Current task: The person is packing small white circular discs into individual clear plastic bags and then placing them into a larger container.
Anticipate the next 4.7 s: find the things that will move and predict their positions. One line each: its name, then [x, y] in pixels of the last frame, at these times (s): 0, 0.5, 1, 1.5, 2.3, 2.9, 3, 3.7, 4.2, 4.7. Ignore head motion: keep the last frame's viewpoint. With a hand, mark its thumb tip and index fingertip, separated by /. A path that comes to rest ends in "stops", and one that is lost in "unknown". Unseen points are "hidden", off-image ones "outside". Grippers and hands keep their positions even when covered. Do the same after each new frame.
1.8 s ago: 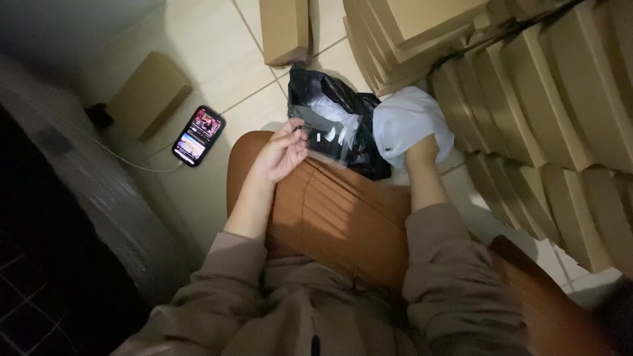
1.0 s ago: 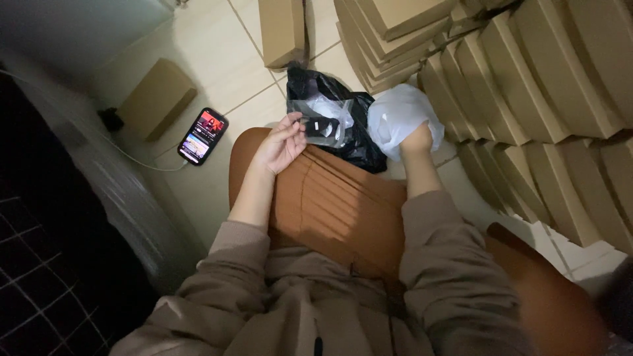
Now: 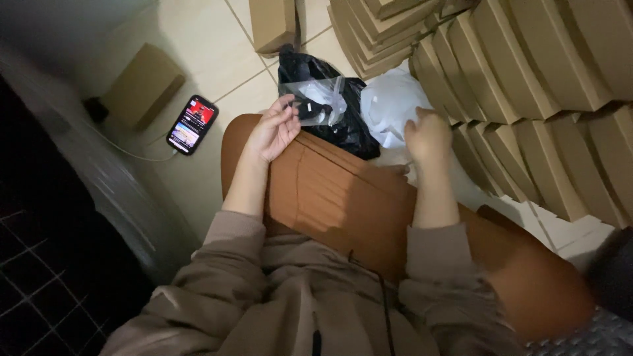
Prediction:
white oval disc: hidden [431, 132] [394, 129] [385, 131] [372, 133] [363, 134] [361, 134] [348, 133] [350, 131] [358, 128]
small clear plastic bag: [314, 102] [320, 113] [326, 117] [326, 120] [331, 126] [328, 128] [328, 128] [324, 126] [323, 124] [330, 121]
left hand: [290, 108]/[292, 98] [291, 111]/[292, 101] [296, 113]/[296, 103] [305, 117]/[303, 105] [313, 123]/[311, 110] [315, 124]/[313, 111] [316, 124]/[313, 110] [313, 125]/[311, 112] [312, 124]/[308, 112] [313, 121]/[313, 111]
right hand: [412, 121]/[419, 111] [443, 131]/[455, 112] [413, 124]/[417, 111] [407, 123]/[410, 114] [392, 125]/[393, 114] [386, 126]/[385, 115] [384, 126]/[383, 116] [361, 132]/[373, 112] [360, 138]/[364, 131] [363, 135]/[371, 131]

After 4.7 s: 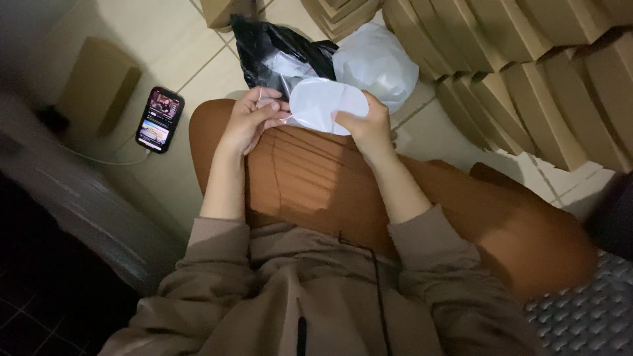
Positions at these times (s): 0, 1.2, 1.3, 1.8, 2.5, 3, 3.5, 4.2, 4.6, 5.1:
small clear plastic bag: [300, 101] [302, 103] [302, 104] [303, 105] [306, 104] [302, 108] [304, 105] [307, 106] stops
left hand: [280, 104]/[280, 93] [282, 106]/[282, 98] [284, 106]/[284, 95] [287, 110]/[287, 98] [290, 112]/[291, 99] [294, 112]/[295, 108] stops
right hand: [334, 113]/[342, 107] [339, 109]/[343, 98] [340, 109]/[346, 93] [337, 111]/[347, 87] [345, 103]/[351, 89] [338, 109]/[341, 97] [353, 97]/[355, 91] [353, 98]/[358, 95] [348, 99]/[352, 97] [350, 99]/[352, 98]

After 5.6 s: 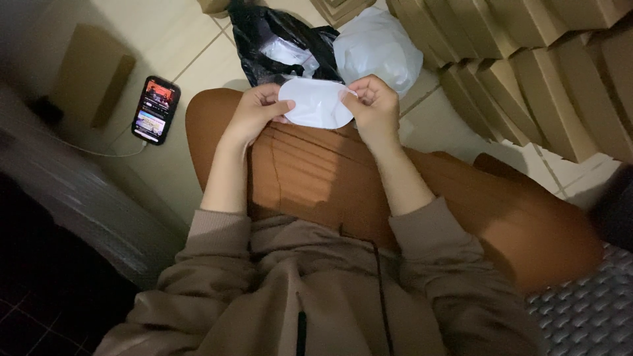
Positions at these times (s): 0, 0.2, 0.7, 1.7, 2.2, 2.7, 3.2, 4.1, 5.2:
white oval disc: [316, 103] [313, 103] [312, 100] [315, 85] [312, 84] [314, 81] [314, 82] [320, 85] [313, 78]
small clear plastic bag: [312, 103] [312, 103] [312, 101] [317, 87] [314, 85] [317, 83] [317, 83] [322, 86] [318, 78]
left hand: [295, 103]/[293, 98] [296, 103]/[294, 98] [296, 104]/[295, 93] [281, 87]/[285, 88] [278, 83]/[279, 88] [283, 83]/[284, 87] [284, 86]/[285, 87] [282, 85]/[287, 81] [278, 81]/[277, 82]
right hand: [346, 94]/[350, 91] [343, 93]/[345, 89] [335, 102]/[336, 93] [348, 91]/[352, 86] [352, 88]/[351, 85] [354, 89]/[354, 86] [351, 87]/[356, 86] stops

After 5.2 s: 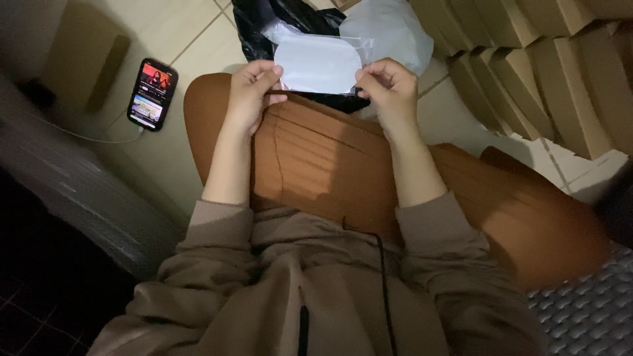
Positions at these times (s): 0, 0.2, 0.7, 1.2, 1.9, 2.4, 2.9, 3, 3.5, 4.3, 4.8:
white oval disc: [318, 65] [318, 64] [319, 63] [320, 68] [321, 69] [319, 68] [317, 69] [318, 82] [334, 83] [349, 71] [327, 71]
small clear plastic bag: [322, 65] [323, 64] [326, 63] [326, 69] [327, 71] [325, 70] [324, 72] [326, 85] [339, 88] [352, 77] [332, 76]
left hand: [280, 67]/[280, 68] [279, 66]/[281, 68] [281, 68]/[282, 70] [282, 70]/[284, 70] [281, 69]/[282, 71] [276, 65]/[280, 69] [277, 64]/[280, 67] [281, 67]/[284, 73] [306, 55]/[309, 58] outside outside
right hand: [357, 73]/[361, 74] [361, 70]/[362, 70] [365, 66]/[366, 69] [358, 73]/[365, 73] [359, 76]/[371, 54] [358, 77]/[369, 59] [382, 63]/[381, 52] [385, 50]/[379, 48] [370, 65]/[362, 71] [371, 68]/[373, 66] [346, 63]/[350, 67]

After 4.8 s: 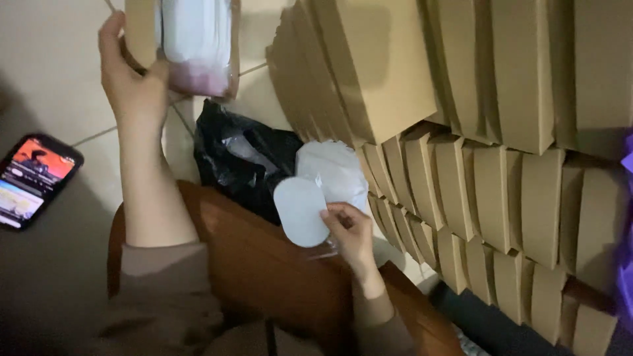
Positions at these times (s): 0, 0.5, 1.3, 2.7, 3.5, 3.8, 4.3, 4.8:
white oval disc: [302, 211] [229, 54] hidden hidden hidden hidden hidden hidden
small clear plastic bag: [306, 217] [231, 67] hidden hidden hidden hidden hidden hidden
brown cardboard box with lid: [185, 44] [181, 33] [203, 38] [211, 77] [211, 77] [211, 77] [211, 77] hidden
small clear plastic bag: hidden hidden hidden hidden [374, 193] [373, 201] [361, 204] [376, 188]
left hand: [161, 69]/[123, 13] [154, 59]/[113, 8] [229, 73]/[218, 47] [230, 66]/[232, 61] [349, 201]/[358, 164] [344, 207]/[347, 202] [352, 217]/[345, 200] [347, 191]/[348, 188]
right hand: [323, 212]/[322, 210] [254, 61]/[257, 55] [275, 130]/[272, 122] [254, 149]/[255, 136] [370, 203]/[370, 203] [402, 205]/[403, 207] [383, 214]/[380, 217] [404, 196]/[403, 199]

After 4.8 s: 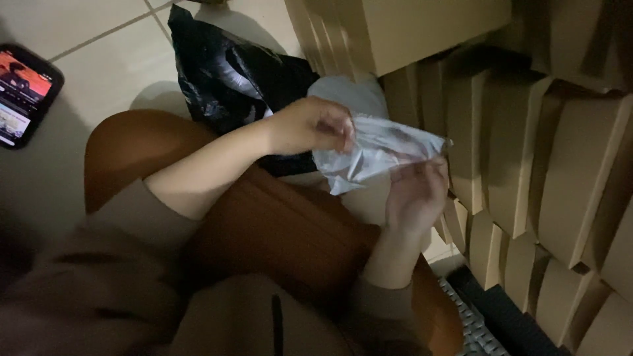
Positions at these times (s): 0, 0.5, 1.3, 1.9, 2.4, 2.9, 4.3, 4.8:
small clear plastic bag: [394, 146] [384, 143] [370, 138] [364, 127] [321, 176] [329, 177] [374, 129] [370, 123]
left hand: [353, 147]/[357, 142] [343, 118]/[346, 111] [346, 103]/[351, 101] [333, 91]/[341, 90] [337, 140]/[342, 143] [355, 162]/[372, 127] [332, 102]/[342, 92] [333, 110]/[339, 90]
right hand: [432, 163]/[430, 165] [415, 156]/[417, 156] [410, 154]/[415, 156] [385, 159]/[395, 164] [371, 165]/[385, 136] [364, 162]/[379, 158] [407, 155]/[407, 147] [410, 157]/[402, 152]

